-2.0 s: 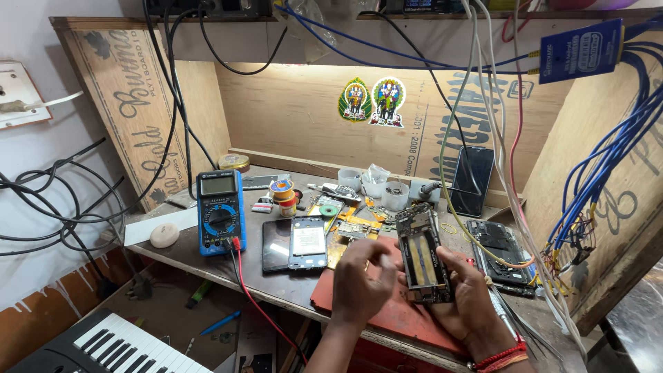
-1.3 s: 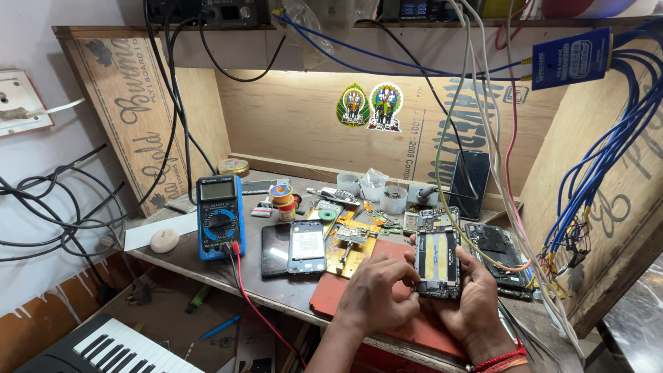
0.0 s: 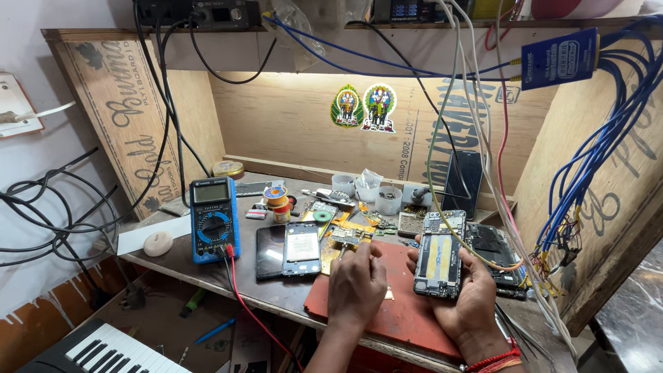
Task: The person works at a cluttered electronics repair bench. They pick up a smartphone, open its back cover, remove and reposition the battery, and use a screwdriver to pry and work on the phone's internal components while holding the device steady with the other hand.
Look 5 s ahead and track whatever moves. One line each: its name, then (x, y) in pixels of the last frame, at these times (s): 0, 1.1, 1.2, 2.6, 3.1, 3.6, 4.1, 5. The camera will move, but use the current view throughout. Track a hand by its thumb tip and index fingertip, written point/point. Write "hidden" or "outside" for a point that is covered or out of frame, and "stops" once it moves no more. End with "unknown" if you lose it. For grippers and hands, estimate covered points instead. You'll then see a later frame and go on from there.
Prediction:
opened smartphone chassis with yellow adhesive strips: (439, 255) (439, 255) (439, 255) (434, 257) (427, 258) (424, 257) (403, 267) (401, 277)
left hand: (374, 260)/(375, 254) (387, 277)/(386, 270) (388, 279)/(388, 269) (396, 275)/(389, 249) (416, 306)/(404, 259) (415, 306)/(403, 253) (372, 252)/(359, 229) (367, 248)/(359, 238)
right hand: (463, 250)/(430, 237) (462, 250)/(427, 240) (463, 251)/(428, 241) (458, 253)/(423, 241) (453, 255)/(429, 245) (451, 249)/(424, 243) (428, 255)/(394, 260) (413, 272)/(390, 261)

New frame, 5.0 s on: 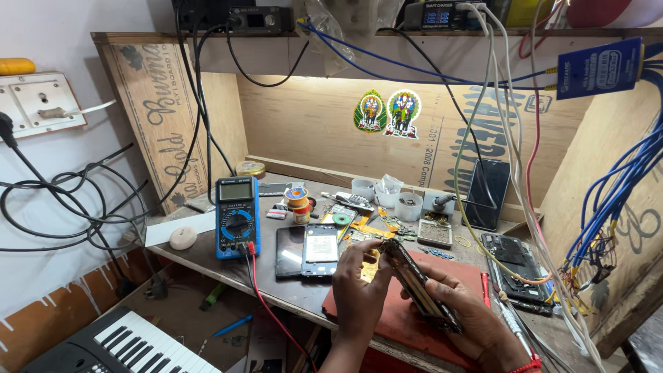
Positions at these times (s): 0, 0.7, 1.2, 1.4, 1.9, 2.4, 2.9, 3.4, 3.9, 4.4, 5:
opened smartphone chassis with yellow adhesive strips: (420, 285) (421, 286) (423, 284) (423, 285) (424, 285) (424, 285) (424, 283) (428, 285) (434, 287) (442, 283) (435, 263)
left hand: (386, 254)/(378, 243) (387, 258)/(379, 245) (388, 258)/(379, 246) (388, 258)/(379, 246) (388, 258)/(378, 246) (388, 259)/(378, 249) (383, 257)/(380, 244) (389, 260)/(382, 247) (395, 260)/(386, 253) (393, 261)/(390, 246) (393, 256)/(383, 265)
right hand: (433, 281)/(409, 268) (432, 281)/(409, 271) (436, 278)/(411, 272) (437, 279)/(411, 273) (435, 278)/(410, 271) (434, 277)/(409, 270) (438, 275)/(412, 271) (446, 273)/(414, 276) (447, 273)/(416, 277) (459, 261)/(423, 265) (492, 251)/(438, 247)

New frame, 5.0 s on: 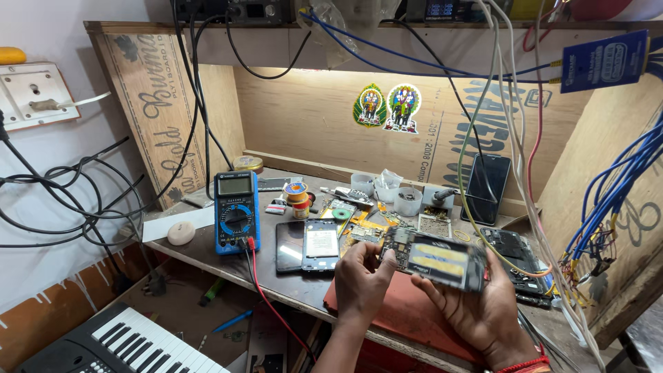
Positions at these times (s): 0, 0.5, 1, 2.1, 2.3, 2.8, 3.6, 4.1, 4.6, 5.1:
opened smartphone chassis with yellow adhesive strips: (433, 258) (446, 252) (447, 247) (441, 252) (438, 254) (441, 252) (432, 256) (438, 254) (431, 257) (436, 255)
left hand: (392, 251)/(381, 260) (407, 264)/(400, 275) (414, 279)/(402, 282) (405, 276)/(392, 276) (404, 275)/(389, 277) (402, 273)/(393, 267) (399, 272)/(389, 276) (401, 270)/(392, 266) (402, 271)/(390, 273) (391, 268)/(389, 261)
right hand: (489, 246)/(436, 242) (453, 267)/(451, 268) (448, 273)/(444, 271) (439, 268)/(428, 268) (436, 267)/(423, 267) (436, 264)/(426, 267) (431, 268)/(416, 270) (434, 266)/(423, 263) (427, 269)/(414, 269) (431, 266)/(420, 266)

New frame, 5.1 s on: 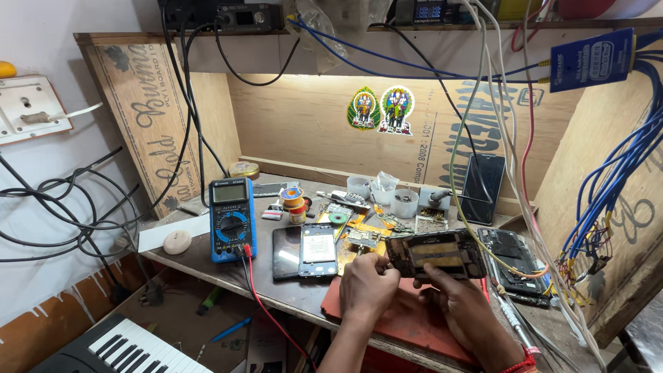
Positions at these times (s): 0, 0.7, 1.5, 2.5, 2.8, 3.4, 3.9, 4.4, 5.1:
opened smartphone chassis with yellow adhesive strips: (435, 256) (456, 251) (448, 254) (435, 259) (424, 266) (401, 301) (415, 308) (418, 310) (417, 316)
silver precision screwdriver: (510, 314) (510, 314) (510, 314) (510, 314) (510, 314) (510, 314) (510, 314) (510, 314) (545, 338)
left hand: (390, 270)/(388, 263) (382, 260)/(377, 248) (374, 259)/(381, 243) (425, 288)/(403, 247) (411, 291)/(380, 253) (397, 324)/(369, 274) (400, 336)/(374, 284) (404, 337)/(378, 291) (401, 341)/(376, 304)
right hand: (431, 267)/(420, 267) (455, 258)/(440, 258) (450, 260)/(441, 264) (472, 244)/(444, 251) (494, 255)/(471, 270) (442, 298)/(443, 319) (481, 327)/(489, 332) outside (564, 341)/(568, 324)

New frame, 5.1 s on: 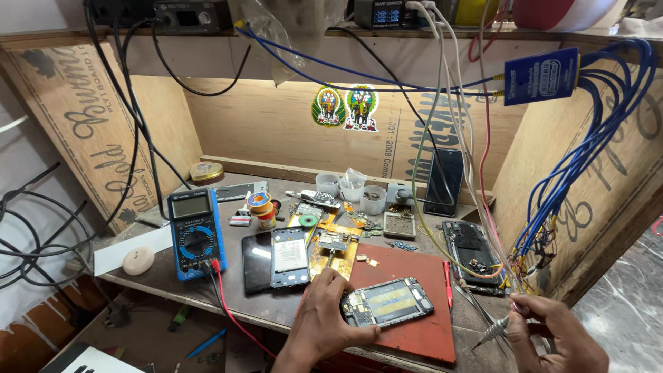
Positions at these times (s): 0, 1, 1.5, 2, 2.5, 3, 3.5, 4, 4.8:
silver precision screwdriver: (497, 327) (459, 292) (449, 286) (449, 289) stops
left hand: (372, 329)/(348, 295) (369, 327)/(354, 290) (370, 327)/(360, 288) stops
right hand: (516, 315)/(520, 299) (450, 295)/(478, 268) (434, 295)/(457, 267) (440, 294)/(461, 267) (443, 296)/(462, 271) (438, 300)/(453, 270) (442, 300)/(452, 267) (443, 298)/(457, 263) (443, 296)/(459, 262)

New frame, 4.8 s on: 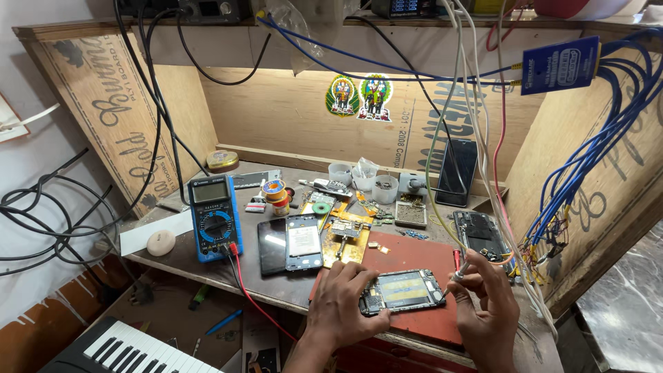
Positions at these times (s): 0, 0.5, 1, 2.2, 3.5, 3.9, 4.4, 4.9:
left hand: (385, 314)/(372, 276) (384, 315)/(372, 277) (384, 314)/(370, 276) (383, 315)/(372, 277) (381, 312)/(371, 277) (382, 312)/(371, 275) (435, 309)/(430, 290) (435, 300)/(433, 296)

